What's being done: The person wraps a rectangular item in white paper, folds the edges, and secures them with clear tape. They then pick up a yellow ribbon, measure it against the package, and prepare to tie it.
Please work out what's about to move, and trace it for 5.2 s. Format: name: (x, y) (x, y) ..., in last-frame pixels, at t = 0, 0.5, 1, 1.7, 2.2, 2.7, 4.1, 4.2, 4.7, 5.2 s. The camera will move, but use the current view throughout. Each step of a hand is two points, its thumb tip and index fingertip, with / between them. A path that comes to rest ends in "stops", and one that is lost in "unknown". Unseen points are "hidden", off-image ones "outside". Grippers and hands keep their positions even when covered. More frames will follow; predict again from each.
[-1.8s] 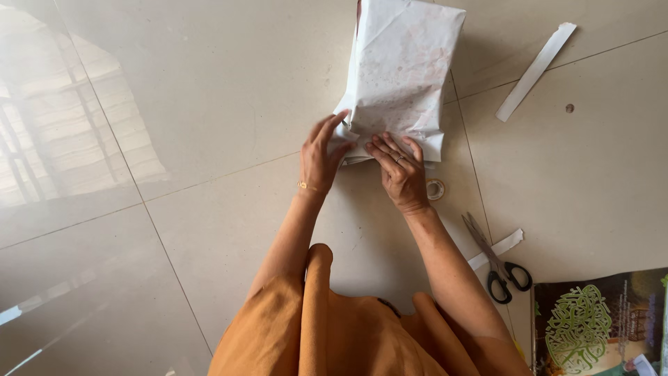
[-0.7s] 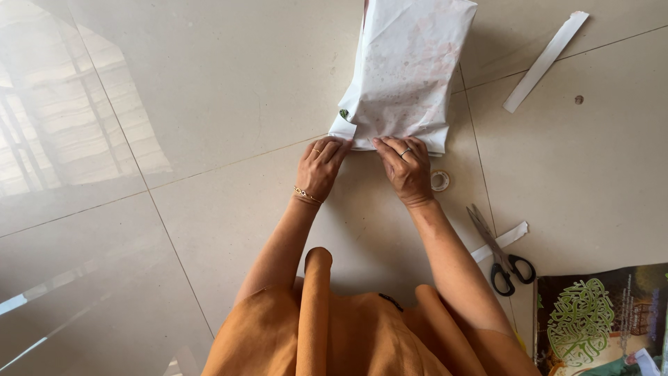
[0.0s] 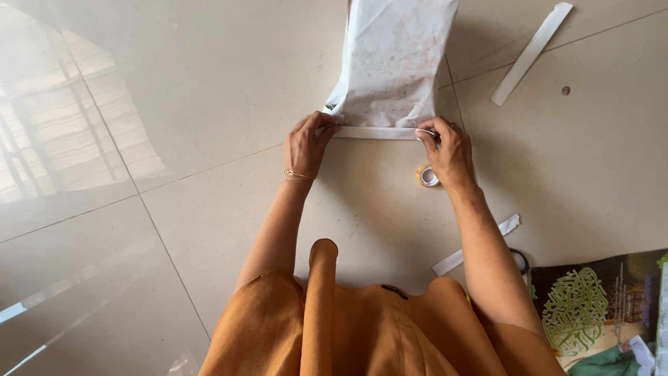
box wrapped in white paper: (394, 63) (384, 65) (378, 62) (381, 67) (383, 64) (410, 65) (338, 157) (348, 144) (366, 115) (364, 118)
left hand: (339, 125)/(330, 121) (330, 139)/(345, 124) (331, 154)/(340, 130) (325, 147)/(332, 130) (342, 133)/(344, 120) (382, 132)/(380, 132) (304, 206)/(305, 196) (314, 192)/(315, 182) (328, 165)/(326, 154) (320, 165)/(311, 156)
right hand: (415, 130)/(424, 129) (411, 140)/(400, 125) (400, 154)/(398, 131) (403, 154)/(407, 130) (392, 138)/(390, 127) (442, 136)/(459, 132) (355, 216)/(348, 202) (364, 203)/(355, 190) (387, 179)/(379, 167) (391, 181)/(385, 170)

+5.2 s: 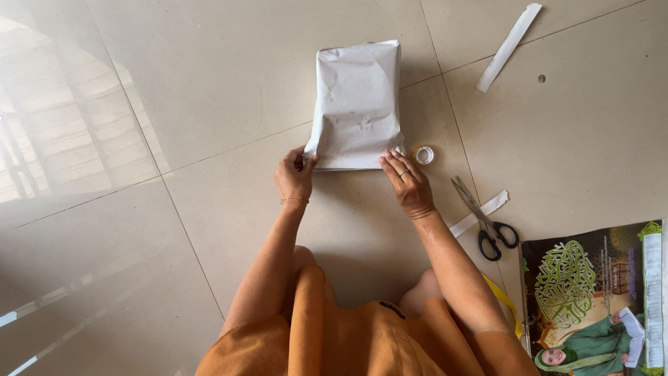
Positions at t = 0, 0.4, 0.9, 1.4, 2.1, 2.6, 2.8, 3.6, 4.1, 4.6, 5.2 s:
box wrapped in white paper: (357, 106) (358, 109) (361, 106) (359, 104) (359, 98) (363, 98) (362, 98) (358, 110) (373, 152) (366, 166) (365, 159)
left hand: (316, 156)/(306, 149) (329, 171)/(336, 162) (324, 170)/(329, 160) (321, 160)/(329, 151) (319, 159)/(334, 150) (330, 158)/(338, 147) (335, 158)/(336, 153) (354, 155)/(353, 155) (353, 153)/(352, 153) (359, 111)/(356, 104) (359, 91)/(356, 89)
right hand: (389, 167)/(382, 156) (393, 172)/(382, 159) (400, 169)/(389, 160) (393, 156)/(397, 153) (398, 148)/(405, 145) (396, 158)/(398, 144) (396, 155)/(397, 142) (402, 163)/(403, 155) (418, 160)/(414, 148) (412, 113)/(410, 103) (423, 104)/(419, 87)

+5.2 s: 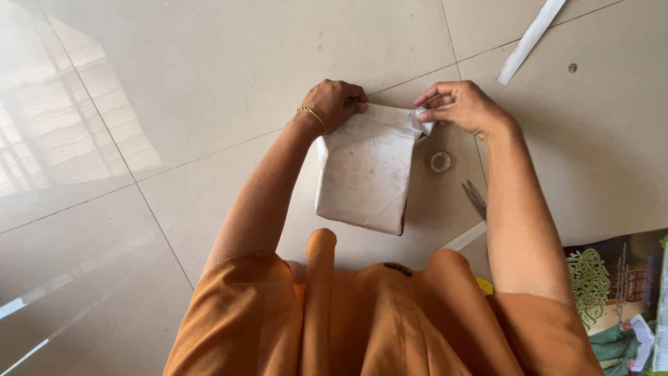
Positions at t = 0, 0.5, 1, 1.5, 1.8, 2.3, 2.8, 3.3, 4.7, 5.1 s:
box wrapped in white paper: (366, 168) (365, 173) (368, 171) (365, 181) (364, 179) (364, 182) (367, 184) (370, 204) (375, 155) (376, 148)
left hand: (364, 106)/(361, 105) (361, 113)/(358, 113) (344, 115)/(352, 109) (321, 128)/(344, 126) (309, 131)/(342, 126) (321, 127)/(317, 133) (334, 132)/(336, 128) (344, 148)/(347, 150) (355, 201)/(359, 198) (351, 197)/(358, 186)
right hand: (420, 119)/(417, 105) (419, 133)/(408, 118) (418, 129)/(421, 121) (423, 146)/(412, 139) (423, 153)/(407, 142) (415, 146)/(409, 141) (413, 150)/(416, 141) (411, 162)/(408, 158) (392, 202)/(387, 193) (393, 192)/(387, 184)

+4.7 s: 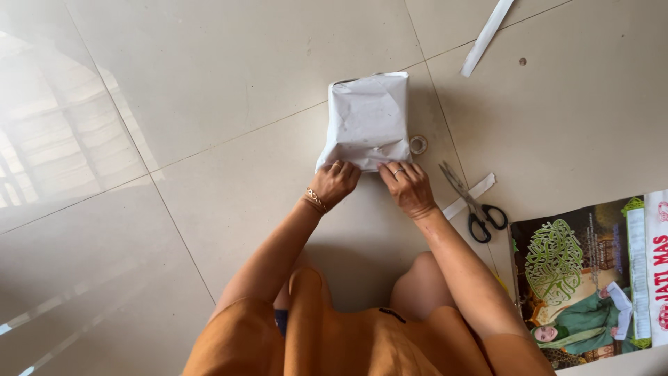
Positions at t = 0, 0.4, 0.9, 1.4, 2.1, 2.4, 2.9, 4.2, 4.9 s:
box wrapped in white paper: (367, 121) (368, 113) (365, 108) (367, 105) (365, 100) (363, 98) (360, 97) (354, 193) (354, 200)
left hand: (349, 172)/(353, 169) (344, 168)/(351, 155) (347, 160)/(353, 147) (348, 161)/(359, 146) (353, 159)/(355, 149) (353, 155)/(359, 141) (357, 149)/(357, 145) (344, 165)/(346, 162) (313, 199)/(323, 168)
right hand: (387, 172)/(382, 163) (389, 161)/(382, 152) (378, 156)/(373, 145) (376, 148)/(373, 139) (379, 150)/(381, 146) (379, 155)/(380, 141) (375, 150)/(377, 145) (391, 181)/(391, 165) (396, 187)/(389, 180)

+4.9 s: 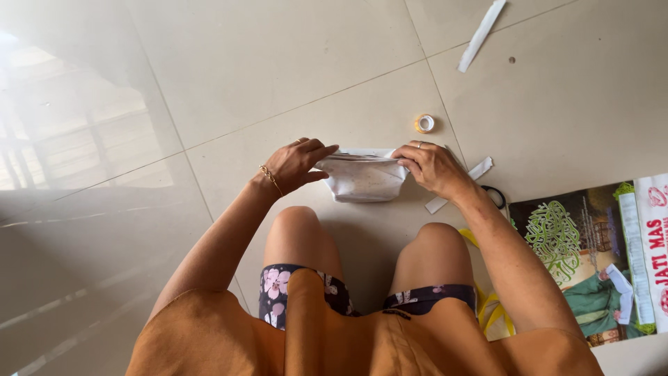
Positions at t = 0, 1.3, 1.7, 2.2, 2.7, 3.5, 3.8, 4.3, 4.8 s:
box wrapped in white paper: (364, 174) (367, 162) (369, 167) (371, 164) (371, 163) (376, 163) (375, 163) (375, 152) (377, 148)
left hand: (327, 175)/(337, 146) (326, 150)/(319, 142) (335, 164)/(319, 161) (335, 178)/(332, 159) (334, 158)/(330, 150) (354, 163)/(363, 161) (350, 162)/(367, 154) (345, 156)/(364, 148) (337, 155)/(352, 144)
right hand: (401, 161)/(395, 155) (418, 156)/(405, 148) (417, 161)/(404, 154) (419, 162)/(406, 156) (417, 163)/(405, 159) (402, 170)/(393, 159) (408, 168)/(388, 158) (423, 168)/(399, 158) (427, 161)/(402, 150)

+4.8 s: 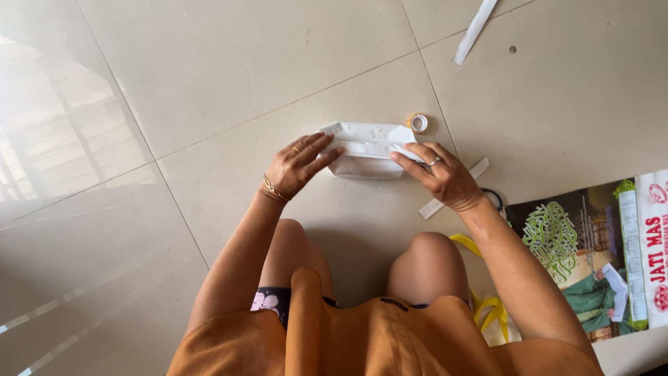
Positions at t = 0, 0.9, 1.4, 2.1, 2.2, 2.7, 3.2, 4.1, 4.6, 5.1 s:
left hand: (325, 159)/(341, 147) (370, 154)/(362, 146) (368, 156)/(363, 151) (371, 162)/(371, 151) (372, 159)/(371, 151) (366, 156)/(373, 148) (340, 155)/(336, 154) (375, 158)/(373, 143) (370, 147)/(367, 148) (370, 147)/(361, 143)
right hand: (421, 165)/(395, 154) (417, 159)/(395, 153) (395, 164)/(399, 145) (396, 159)/(400, 148) (394, 159)/(398, 148) (393, 152)/(385, 148) (392, 152)/(386, 149) (393, 151)/(390, 147) (415, 152)/(413, 151) (399, 156)/(400, 143)

